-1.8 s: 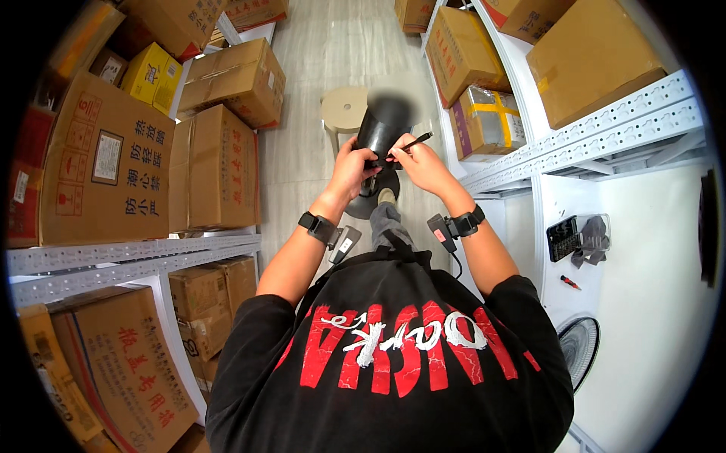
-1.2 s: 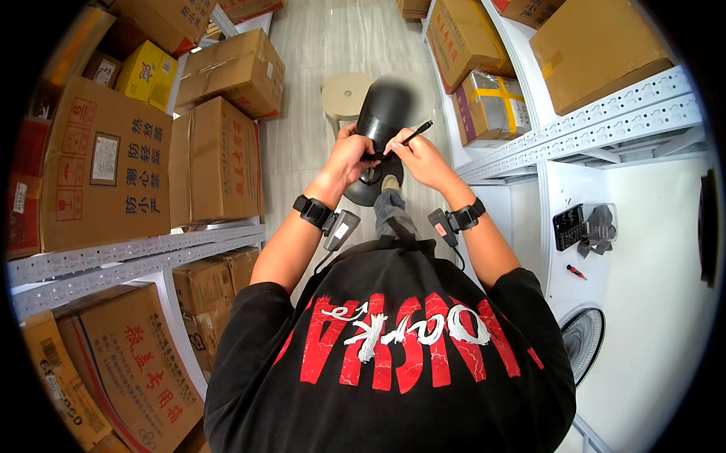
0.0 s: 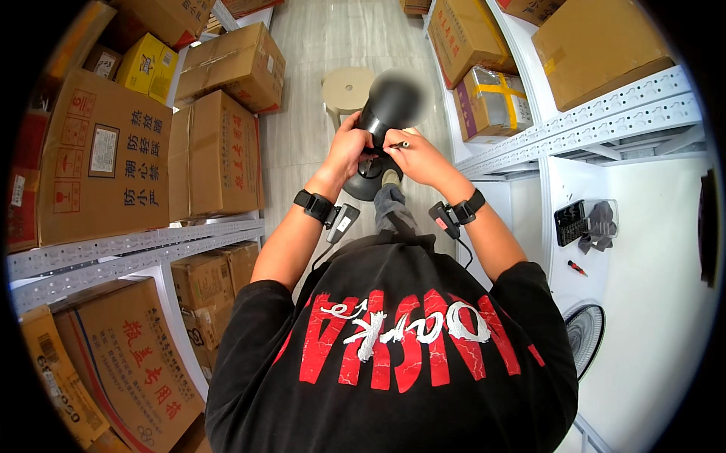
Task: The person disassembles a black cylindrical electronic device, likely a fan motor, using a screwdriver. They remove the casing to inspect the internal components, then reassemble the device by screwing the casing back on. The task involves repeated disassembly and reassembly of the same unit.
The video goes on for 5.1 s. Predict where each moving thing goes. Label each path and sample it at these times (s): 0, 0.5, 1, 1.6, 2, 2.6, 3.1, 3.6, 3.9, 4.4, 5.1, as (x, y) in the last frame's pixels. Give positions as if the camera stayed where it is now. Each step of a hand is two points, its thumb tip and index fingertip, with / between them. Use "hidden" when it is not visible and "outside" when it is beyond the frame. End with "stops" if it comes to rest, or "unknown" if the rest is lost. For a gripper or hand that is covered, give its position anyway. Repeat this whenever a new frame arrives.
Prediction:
black pedestal fan motor head: (388, 108) (387, 106) (390, 106) (387, 103) (388, 108) (384, 101) (380, 95) (379, 93) (375, 99) (373, 92) (379, 88)
black screwdriver: (398, 145) (397, 150) (398, 167) (409, 155) (462, 122) (409, 109) (404, 96) (403, 94) (404, 102) (411, 111) (402, 120)
left hand: (369, 141)/(369, 115) (374, 135)/(364, 116) (385, 133)/(368, 116) (379, 130)/(359, 115) (378, 127)/(362, 112) (375, 125)/(361, 111) (368, 119)/(354, 113) (370, 115)/(353, 117) (380, 120)/(353, 108) (392, 124)/(346, 68) (395, 119)/(361, 57)
right hand: (389, 150)/(389, 148) (391, 149)/(389, 146) (393, 155)/(388, 148) (396, 149)/(392, 139) (442, 119)/(436, 116) (378, 118)/(382, 116) (378, 107)/(384, 113) (377, 105)/(385, 112) (387, 109)/(395, 124) (395, 116)/(390, 122) (372, 133)/(385, 124)

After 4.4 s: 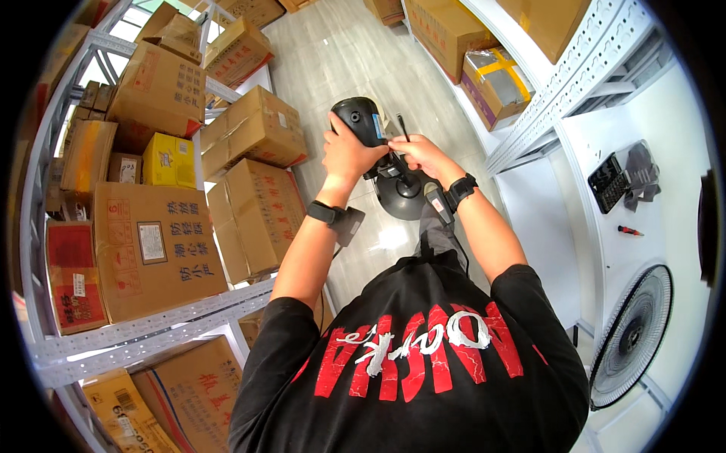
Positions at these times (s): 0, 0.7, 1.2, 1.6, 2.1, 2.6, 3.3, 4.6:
black pedestal fan motor head: (361, 127) (364, 121) (365, 116) (355, 116) (350, 117) (354, 118) (356, 119) (364, 118)
black screwdriver: (404, 130) (400, 142) (400, 142) (398, 135) (395, 136) (394, 128) (390, 116) (623, 242)
left hand: (389, 151)/(328, 115) (390, 145)/(336, 100) (384, 137)/(335, 97) (378, 120)/(324, 101) (369, 111)/(316, 99) (372, 109)/(341, 109) (369, 103)/(330, 102) (336, 132)/(340, 143)
right hand: (390, 142)/(389, 149) (376, 165)/(386, 151) (375, 159)/(383, 148) (385, 139)/(379, 145) (384, 133)/(377, 141) (382, 127)/(378, 142) (377, 123)/(387, 124) (618, 251)/(622, 241)

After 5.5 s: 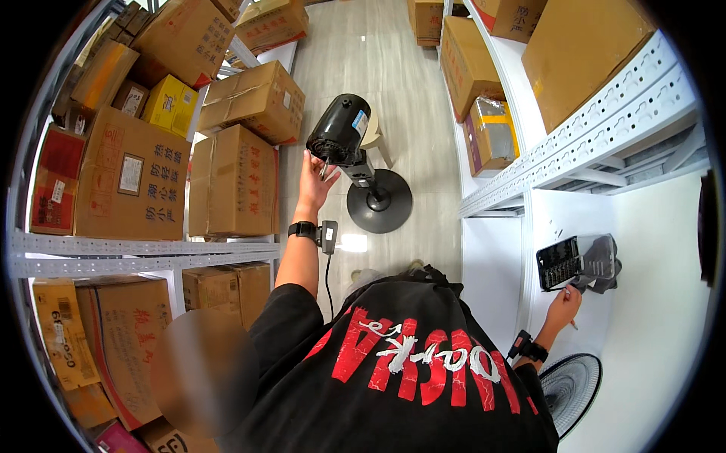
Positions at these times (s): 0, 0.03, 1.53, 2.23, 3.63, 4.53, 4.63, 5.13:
black pedestal fan motor head: (339, 128) (340, 127) (319, 155) (330, 160) (344, 160) stops
left hand: (306, 152)/(322, 157) (305, 154)/(321, 158) (347, 172)/(312, 150) (345, 179)/(320, 160) (342, 175)/(352, 171) (317, 153)/(332, 162) (319, 153)/(334, 163) (326, 151)/(337, 158)
right hand: (565, 290)/(568, 287) (566, 288)/(570, 284) (337, 166)/(308, 138) (349, 166)/(316, 143) (360, 167)/(321, 141) (364, 164)/(317, 140) unknown

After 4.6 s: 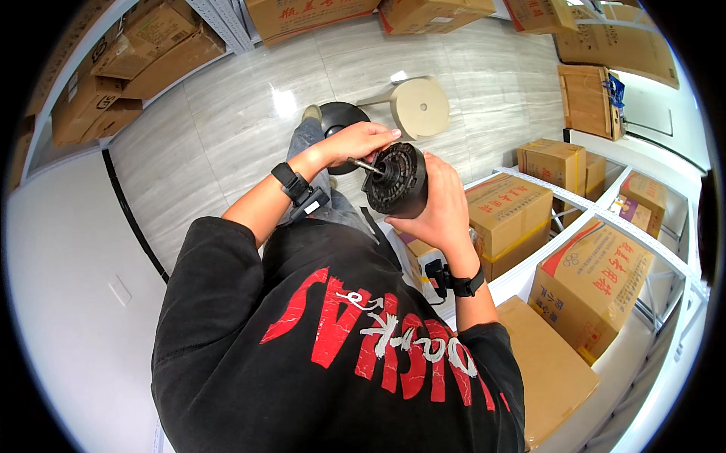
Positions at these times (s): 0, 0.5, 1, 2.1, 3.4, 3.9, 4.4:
black pedestal fan motor head: (398, 180) (398, 186) (399, 183) (393, 191) (395, 187) (401, 175) (403, 165)
left hand: (400, 132)/(388, 153) (404, 141)/(396, 155) (408, 141)/(402, 150) (420, 169)/(399, 161) (415, 160)/(390, 151) (366, 146)/(383, 133) (367, 179)/(373, 146)

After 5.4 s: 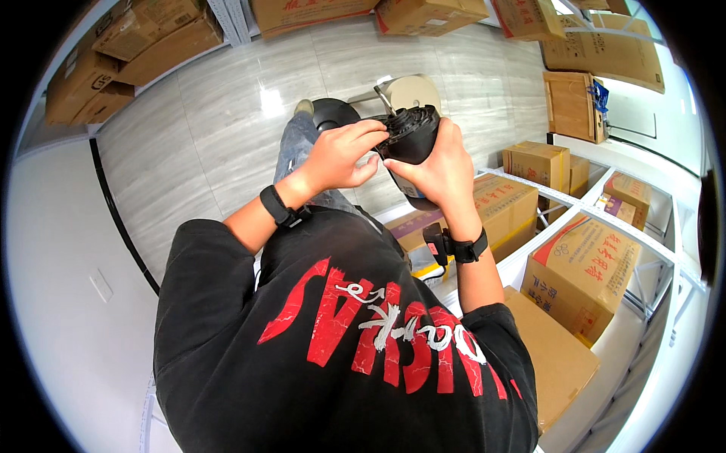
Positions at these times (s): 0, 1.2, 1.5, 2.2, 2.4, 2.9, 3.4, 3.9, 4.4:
left hand: (374, 155)/(385, 136) (389, 162)/(388, 147) (389, 155)/(388, 143) (388, 142)/(405, 121) (384, 144)/(401, 123) (398, 137)/(414, 94) (390, 123)/(412, 97) (380, 121)/(410, 95) (353, 137)/(367, 104)
right hand: (392, 163)/(436, 126) (405, 158)/(438, 113) (405, 154)/(439, 113) (397, 144)/(437, 106) (396, 148)/(438, 108) (392, 148)/(426, 105) (386, 134)/(413, 101) (380, 133)/(412, 101) (380, 144)/(424, 109)

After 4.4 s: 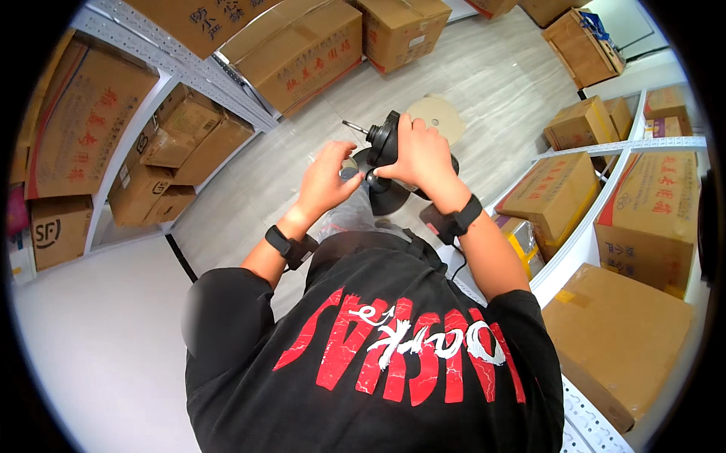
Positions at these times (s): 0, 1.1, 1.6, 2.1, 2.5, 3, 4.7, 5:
black pedestal fan motor head: (399, 147) (401, 153) (403, 163) (403, 173) (401, 170) (396, 172) (385, 173) (387, 175)
left hand: (360, 174)/(357, 145) (380, 171)/(384, 150) (385, 157)/(402, 144) (399, 141)/(402, 152) (399, 136)/(405, 145) (403, 138)/(398, 144) (385, 146)/(372, 148) (389, 150)/(379, 149)
right hand: (385, 171)/(407, 126) (391, 176)/(410, 129) (403, 191)/(403, 131) (408, 199)/(404, 136) (410, 199)/(408, 135) (406, 201)/(404, 139) (396, 203)/(396, 145) (398, 202)/(394, 142)

